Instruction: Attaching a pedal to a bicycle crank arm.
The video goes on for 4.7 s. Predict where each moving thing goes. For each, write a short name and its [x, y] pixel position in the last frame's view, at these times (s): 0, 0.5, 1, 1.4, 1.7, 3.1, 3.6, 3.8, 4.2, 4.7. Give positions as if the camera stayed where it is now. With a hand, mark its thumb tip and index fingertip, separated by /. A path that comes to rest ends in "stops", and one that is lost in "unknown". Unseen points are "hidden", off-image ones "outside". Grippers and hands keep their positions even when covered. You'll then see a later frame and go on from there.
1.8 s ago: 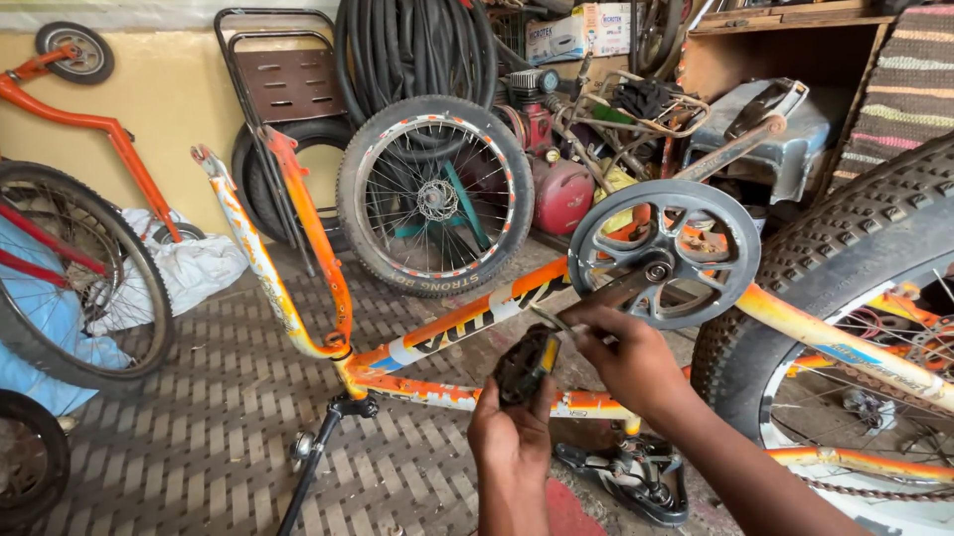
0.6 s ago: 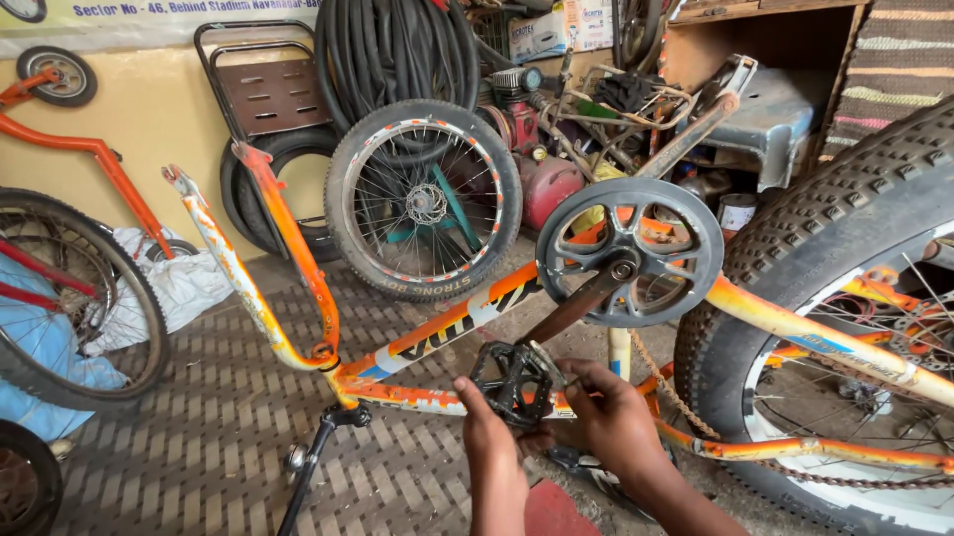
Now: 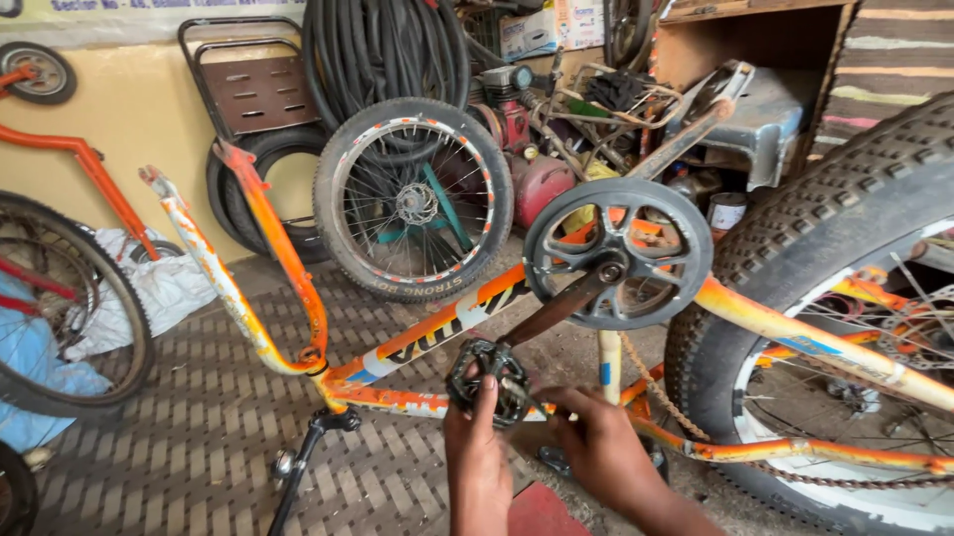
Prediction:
black bicycle pedal: [489, 383] [464, 382] [479, 374] [482, 366] [477, 366] [472, 376] [475, 379] [472, 377] [482, 382] [512, 399]
small thin brush: [543, 406] [583, 347] [628, 283] [669, 223] [552, 243] [679, 220] [704, 246] [708, 251] [704, 220] [684, 203]
crank arms with black chainring: [611, 270] [585, 274] [603, 274] [600, 268] [596, 265] [596, 269] [598, 274] [597, 273] stops
left hand: [470, 383]/[481, 367] [465, 386]/[472, 379] [483, 363]/[478, 356] [484, 355]/[481, 345] [479, 355]/[477, 351] [476, 364]/[470, 358] [477, 365]/[468, 359] [477, 366]/[468, 359] [491, 371]/[480, 362] [534, 405]/[522, 395]
right hand: [560, 418]/[545, 396] [494, 417]/[477, 388] [559, 440]/[568, 421] [676, 259]/[680, 246] [580, 253]/[570, 239] [731, 221]/[733, 212] [758, 259]/[760, 269] [740, 250]/[752, 249] [750, 217]/[754, 215] [727, 208]/[728, 201]

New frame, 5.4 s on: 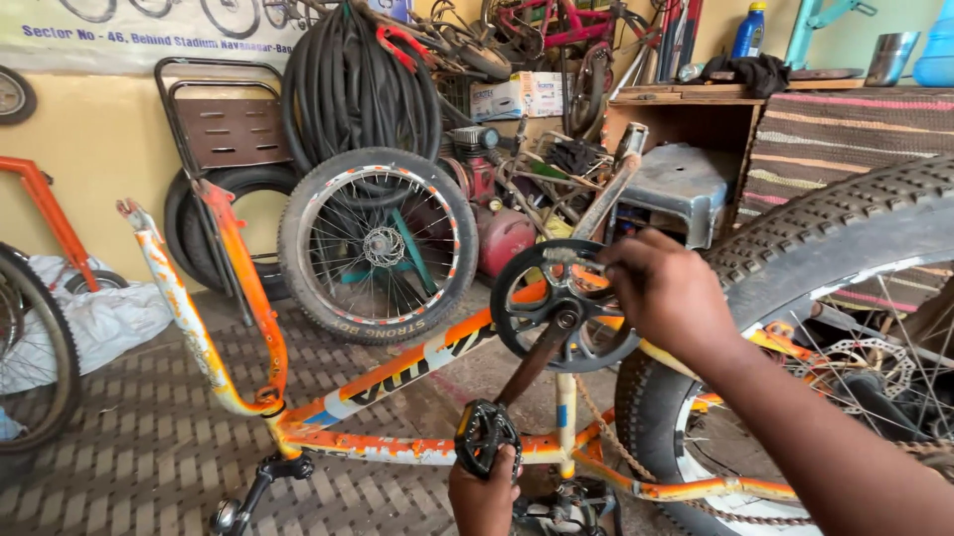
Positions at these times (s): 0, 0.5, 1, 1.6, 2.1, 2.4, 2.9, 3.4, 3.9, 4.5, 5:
black bicycle pedal: [486, 439] [486, 438] [483, 435] [487, 438] [482, 449] [483, 434] [488, 438] [488, 443] [452, 452] [490, 443] [490, 441]
small thin brush: [578, 261] [591, 267] [573, 297] [545, 315] [609, 374] [614, 371] [622, 365] [629, 359] [617, 327] [615, 365] [595, 377]
crank arms with black chainring: [566, 317] [569, 317] [562, 311] [566, 315] [568, 324] [567, 305] [567, 311] [563, 320] [524, 324] [567, 320] [567, 316]
left hand: [509, 447]/[501, 440] [509, 449]/[501, 444] [505, 447]/[497, 441] [509, 449]/[501, 445] [504, 459]/[500, 462] [512, 444]/[506, 445] [515, 444]/[495, 432] [499, 435]/[494, 430] [504, 441]/[497, 427] [498, 439]/[492, 424] [499, 438]/[495, 433]
right hand: [612, 272]/[605, 263] [612, 269]/[602, 261] [600, 304]/[588, 294] [570, 318]/[554, 313] [642, 406]/[633, 385] outside outside [654, 396]/[654, 375] [627, 356]/[632, 344] [628, 391]/[619, 381] [624, 392]/[613, 378]

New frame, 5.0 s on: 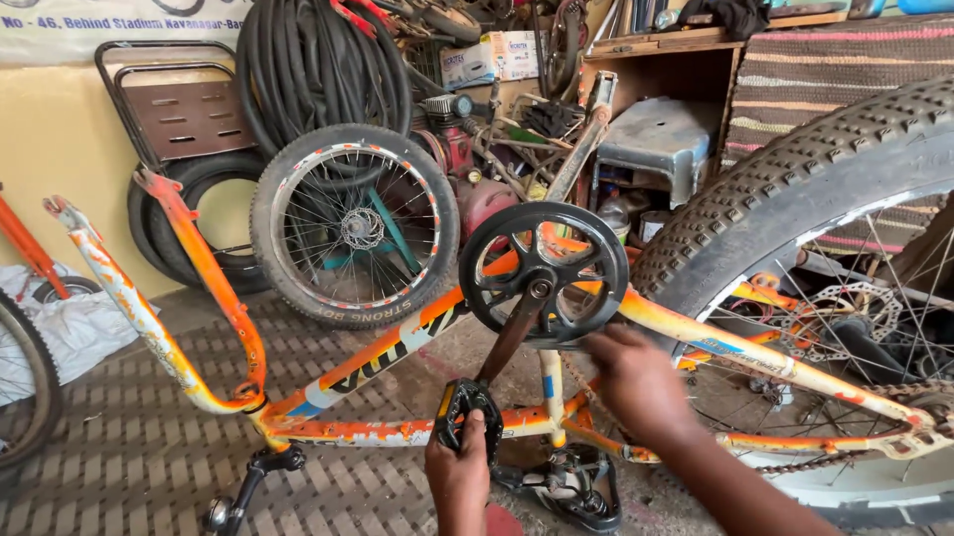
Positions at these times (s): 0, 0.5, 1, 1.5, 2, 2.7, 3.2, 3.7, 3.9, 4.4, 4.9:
small thin brush: [566, 344] [587, 347] [627, 326] [589, 327] [571, 342] [606, 324] [603, 285] [585, 268] [591, 256] [529, 258] [482, 265]
right hand: [596, 357]/[584, 344] [608, 373]/[606, 363] [669, 343]/[659, 338] [603, 361]/[599, 353] [558, 363]/[566, 364] [639, 346]/[631, 334] [634, 299]/[625, 280] [604, 283]/[590, 272] [633, 274]/[605, 256] [559, 271]/[543, 263] [519, 268]/[501, 260]

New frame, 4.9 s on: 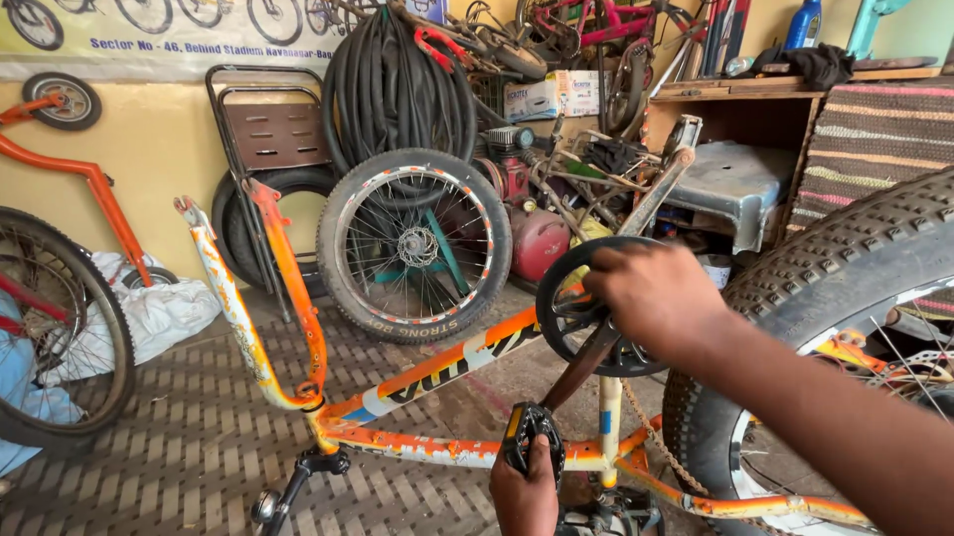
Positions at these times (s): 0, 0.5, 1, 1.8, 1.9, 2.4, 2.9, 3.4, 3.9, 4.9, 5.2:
small thin brush: [578, 290] [604, 293] [592, 321] [576, 361] [570, 352] [542, 348] [589, 347] [604, 304] [605, 310] [663, 338] [651, 401]
left hand: [542, 437]/[531, 424] [549, 437]/[534, 430] [542, 437]/[530, 433] [541, 441]/[531, 438] [541, 444]/[531, 447] [546, 453]/[528, 440] [534, 445]/[525, 443] [535, 441]/[525, 442] [536, 443]/[525, 442] [544, 444]/[531, 449] [545, 443]/[533, 452]
right hand: [617, 296]/[598, 287] [643, 313]/[628, 298] [631, 313]/[639, 311] [578, 403]/[577, 389] [567, 382]/[572, 370] [532, 360]/[537, 367] [606, 382]/[609, 375] [603, 322]/[609, 318] [612, 329]/[604, 334] [681, 369]/[673, 360] [662, 436]/[658, 429]

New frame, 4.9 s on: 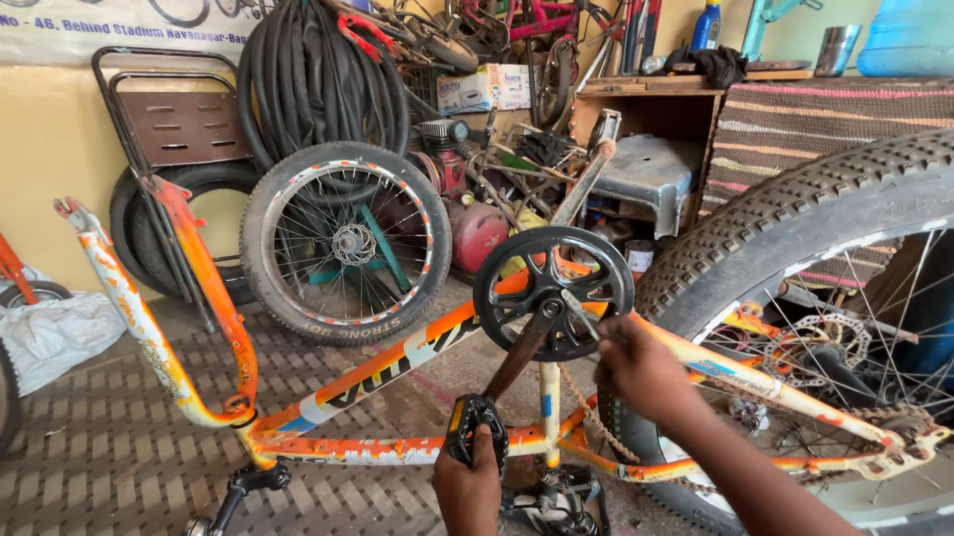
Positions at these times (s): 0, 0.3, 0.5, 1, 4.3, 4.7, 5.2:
black bicycle pedal: [475, 432] [475, 430] [474, 431] [470, 433] [575, 379] hidden hidden
small thin brush: [584, 317] [577, 376] [569, 362] [547, 371] hidden [709, 240] [660, 114]
crank arms with black chainring: [552, 305] [552, 303] [552, 303] [546, 304] [622, 269] [626, 276] [608, 260]
left hand: [483, 427]/[472, 434] [484, 426]/[473, 436] [482, 428]/[474, 425] [478, 429]/[472, 434] [673, 282]/[620, 211] [684, 286]/[613, 222] [675, 263]/[596, 211]
right hand: [601, 344]/[594, 336] [588, 406]/[584, 400] [579, 389]/[582, 385] [551, 376]/[543, 384] unknown

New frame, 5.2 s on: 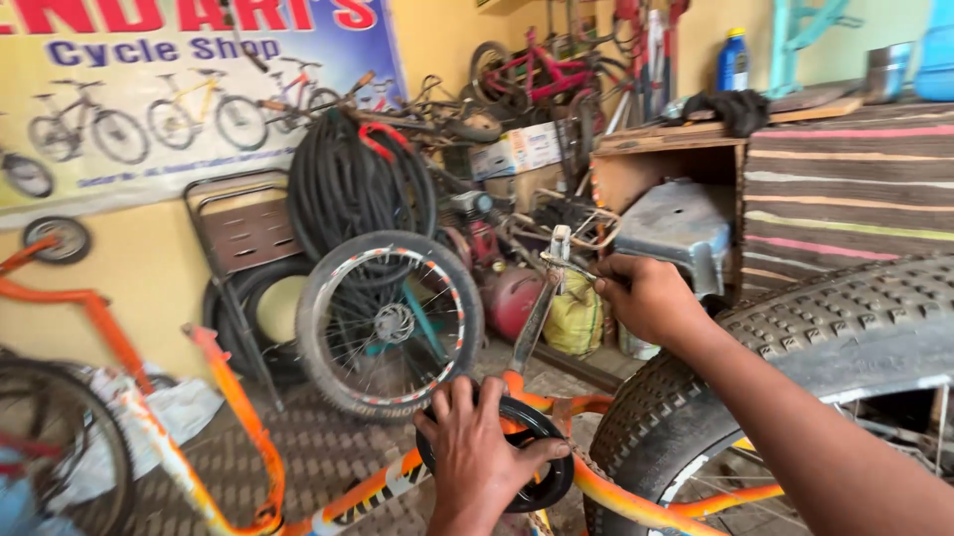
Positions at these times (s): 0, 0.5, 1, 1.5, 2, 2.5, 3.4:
small thin brush: [574, 268] [573, 267] [574, 274] [569, 262] [573, 259] [563, 269] [484, 231]
left hand: [573, 454]/[500, 388] [550, 466]/[500, 390] [549, 454]/[499, 393] [547, 456]/[494, 403] [544, 452]/[491, 406] [544, 449]/[492, 406] [533, 447]/[479, 408]
right hand: [599, 286]/[599, 272] [595, 274]/[592, 265] [598, 278]/[589, 271] [585, 269]/[576, 263] [594, 263]/[581, 258] [588, 253]/[580, 251] [508, 246]/[510, 234]

